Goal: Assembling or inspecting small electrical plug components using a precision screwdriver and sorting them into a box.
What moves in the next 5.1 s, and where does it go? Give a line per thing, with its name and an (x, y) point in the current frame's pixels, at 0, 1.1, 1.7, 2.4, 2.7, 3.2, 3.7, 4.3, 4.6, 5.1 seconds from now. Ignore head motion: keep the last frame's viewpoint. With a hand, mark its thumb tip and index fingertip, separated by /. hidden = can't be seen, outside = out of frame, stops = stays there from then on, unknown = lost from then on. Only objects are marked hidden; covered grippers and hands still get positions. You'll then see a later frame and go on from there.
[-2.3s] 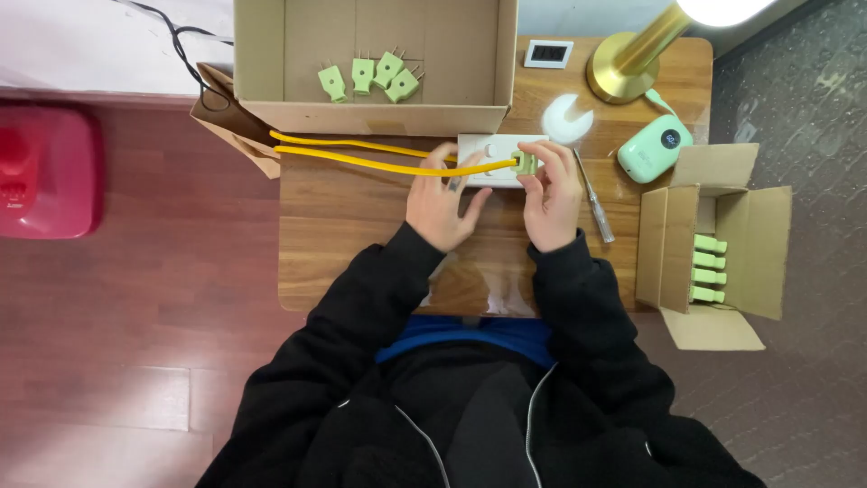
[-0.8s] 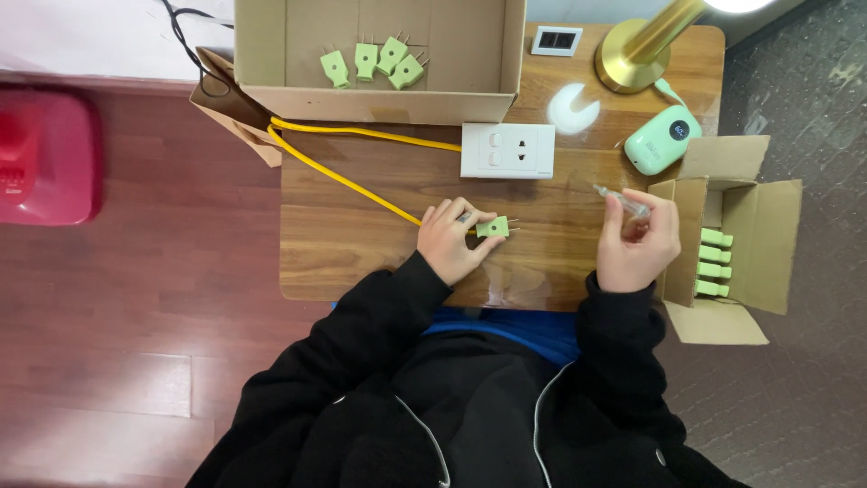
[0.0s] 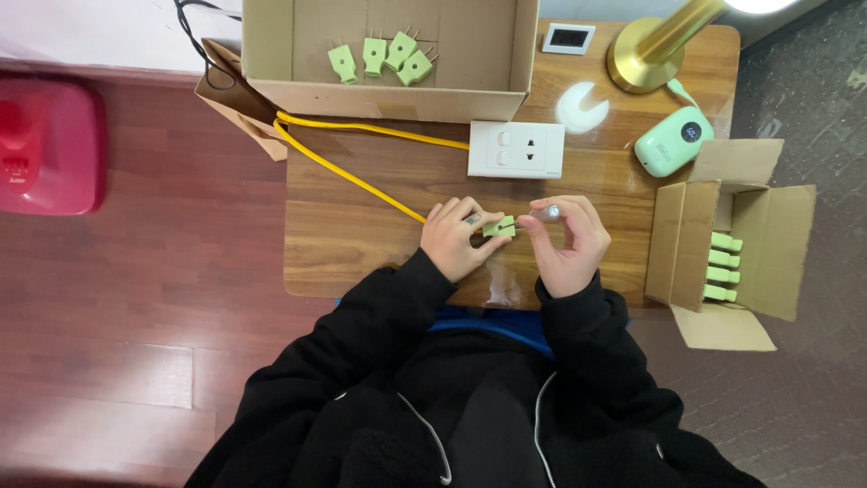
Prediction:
clear-handled screwdriver: (534, 217) (521, 222) (522, 229) (526, 220) (526, 228) (526, 236) (524, 223) (524, 225) (529, 232) (530, 232)
right hand: (521, 212)/(535, 208) (510, 218)/(512, 218) (515, 227)/(519, 221) (534, 218)/(518, 195) (516, 230)/(522, 221) (503, 247)/(531, 230) (533, 227)/(520, 202) (535, 223)/(517, 205) (514, 236)/(535, 225) (510, 243)/(538, 223)

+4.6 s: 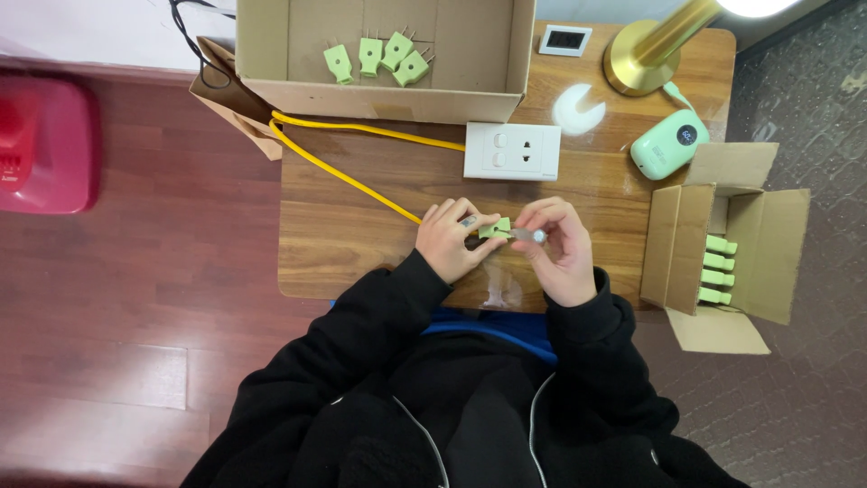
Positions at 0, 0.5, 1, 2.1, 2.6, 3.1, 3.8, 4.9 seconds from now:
clear-handled screwdriver: (524, 235) (525, 235) (520, 224) (518, 230) (520, 224) (580, 221) (596, 197) (597, 196)
right hand: (509, 238)/(530, 228) (506, 246)/(533, 226) (532, 228)/(514, 202) (508, 233)/(523, 218) (527, 220)/(517, 199) (582, 224)/(590, 210) (600, 233)/(607, 219) (500, 250)/(503, 230)

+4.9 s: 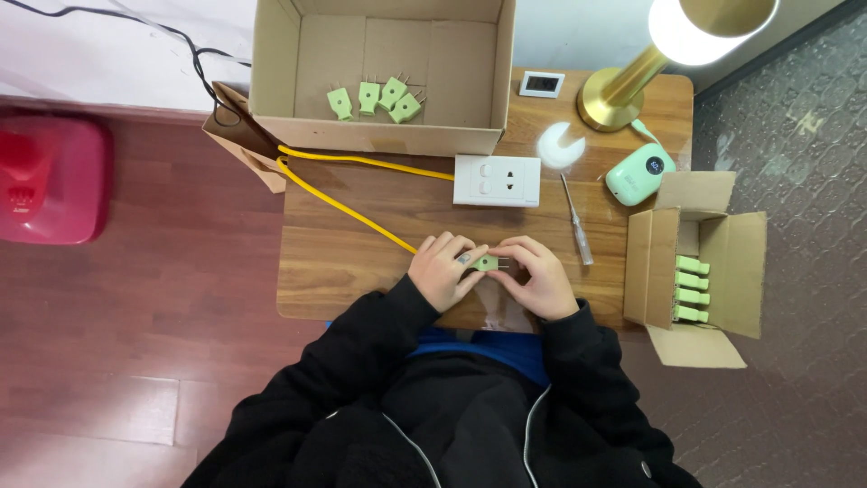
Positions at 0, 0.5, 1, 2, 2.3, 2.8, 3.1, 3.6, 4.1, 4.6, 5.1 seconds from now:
green plug cover: (486, 262) (483, 261) (506, 229) (509, 225) (511, 224) (519, 224) stops
left hand: (482, 272)/(484, 250) (463, 263)/(460, 261) stops
right hand: (487, 270)/(489, 252) (488, 273)/(486, 250) (510, 241)/(515, 218) (524, 235)/(512, 221) (520, 238)/(516, 223) (502, 256)/(501, 254) (503, 253)/(503, 254) (519, 242)/(516, 240) (500, 264)/(502, 260) (506, 258)/(507, 258) (503, 256)/(504, 247)

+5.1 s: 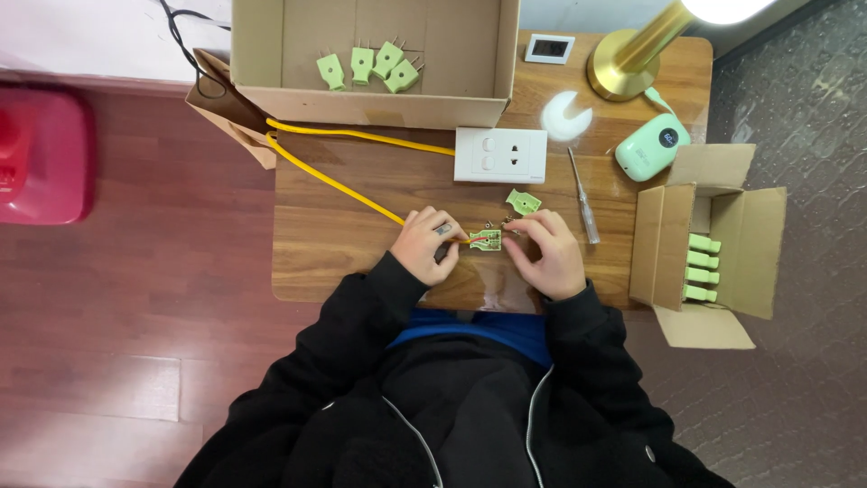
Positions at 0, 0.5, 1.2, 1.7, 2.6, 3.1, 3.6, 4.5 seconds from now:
yellow cable: (335, 184) (334, 184) (347, 178) (346, 177) (358, 180) stops
metal plug prong: hidden hidden hidden hidden (505, 227) (501, 242) stops
left hand: (460, 245)/(461, 242) (455, 244)/(465, 237) (485, 200)/(492, 198) (471, 201)/(481, 197) (484, 247)/(481, 226) stops

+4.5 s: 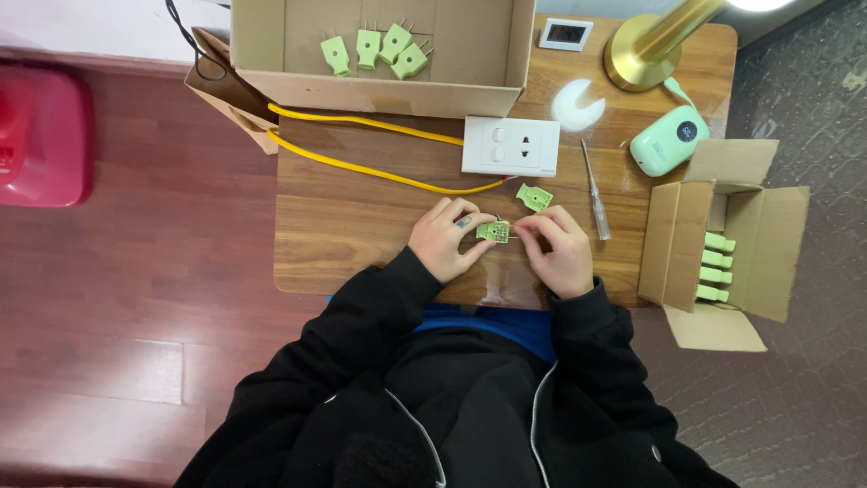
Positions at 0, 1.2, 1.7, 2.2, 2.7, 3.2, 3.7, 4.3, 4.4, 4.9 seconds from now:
green plug cover: (534, 198) (532, 199) (532, 202) (535, 207) (534, 209) (497, 234) (494, 234) (498, 234) (500, 245) hidden
left hand: (492, 241)/(491, 221) (493, 241)/(490, 222) (493, 242)/(490, 221) (493, 243)/(492, 222) (492, 244)/(493, 221) (487, 247)/(495, 213) (487, 247)/(493, 218) (486, 241)/(492, 233) (486, 242)/(492, 237) (482, 227)/(481, 227)
right hand: (518, 223)/(518, 225) (534, 210)/(541, 195) (545, 209)/(544, 202) (530, 220)/(544, 199) (530, 221)/(545, 203) (501, 248)/(500, 225) (502, 245)/(500, 224) (504, 245)/(505, 234) (503, 248)/(504, 237) (501, 246)/(505, 224)

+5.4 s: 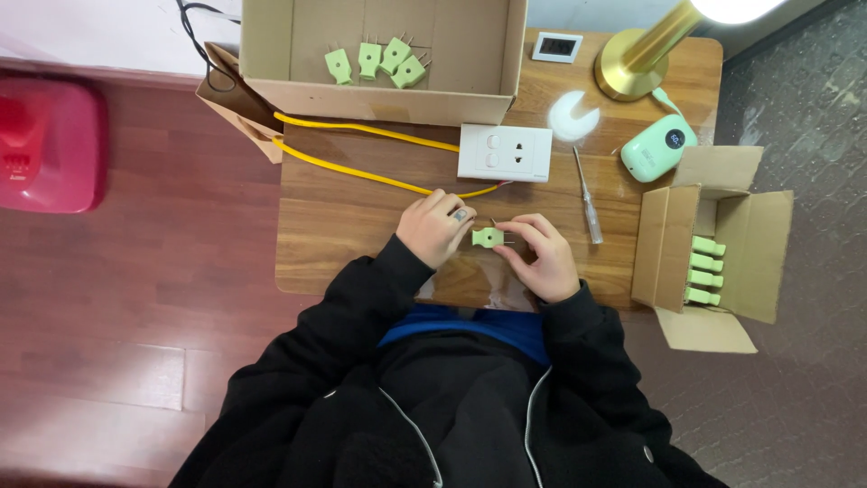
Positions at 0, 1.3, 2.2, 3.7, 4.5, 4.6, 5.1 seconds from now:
green plug body: (488, 237) (494, 234) (493, 234) (478, 193) (483, 197) (486, 199) (486, 205)
left hand: (471, 219)/(464, 219) (488, 248)/(489, 234) (486, 246)/(483, 237) (467, 202)/(473, 193) (475, 208)/(478, 196) (478, 209)/(480, 197) (479, 215)/(483, 204)
right hand: (497, 245)/(498, 226) (497, 242)/(499, 223) (495, 242)/(499, 223) (500, 222)/(501, 222) (497, 206)/(502, 210) (496, 202)/(502, 207) (487, 204)/(502, 207)

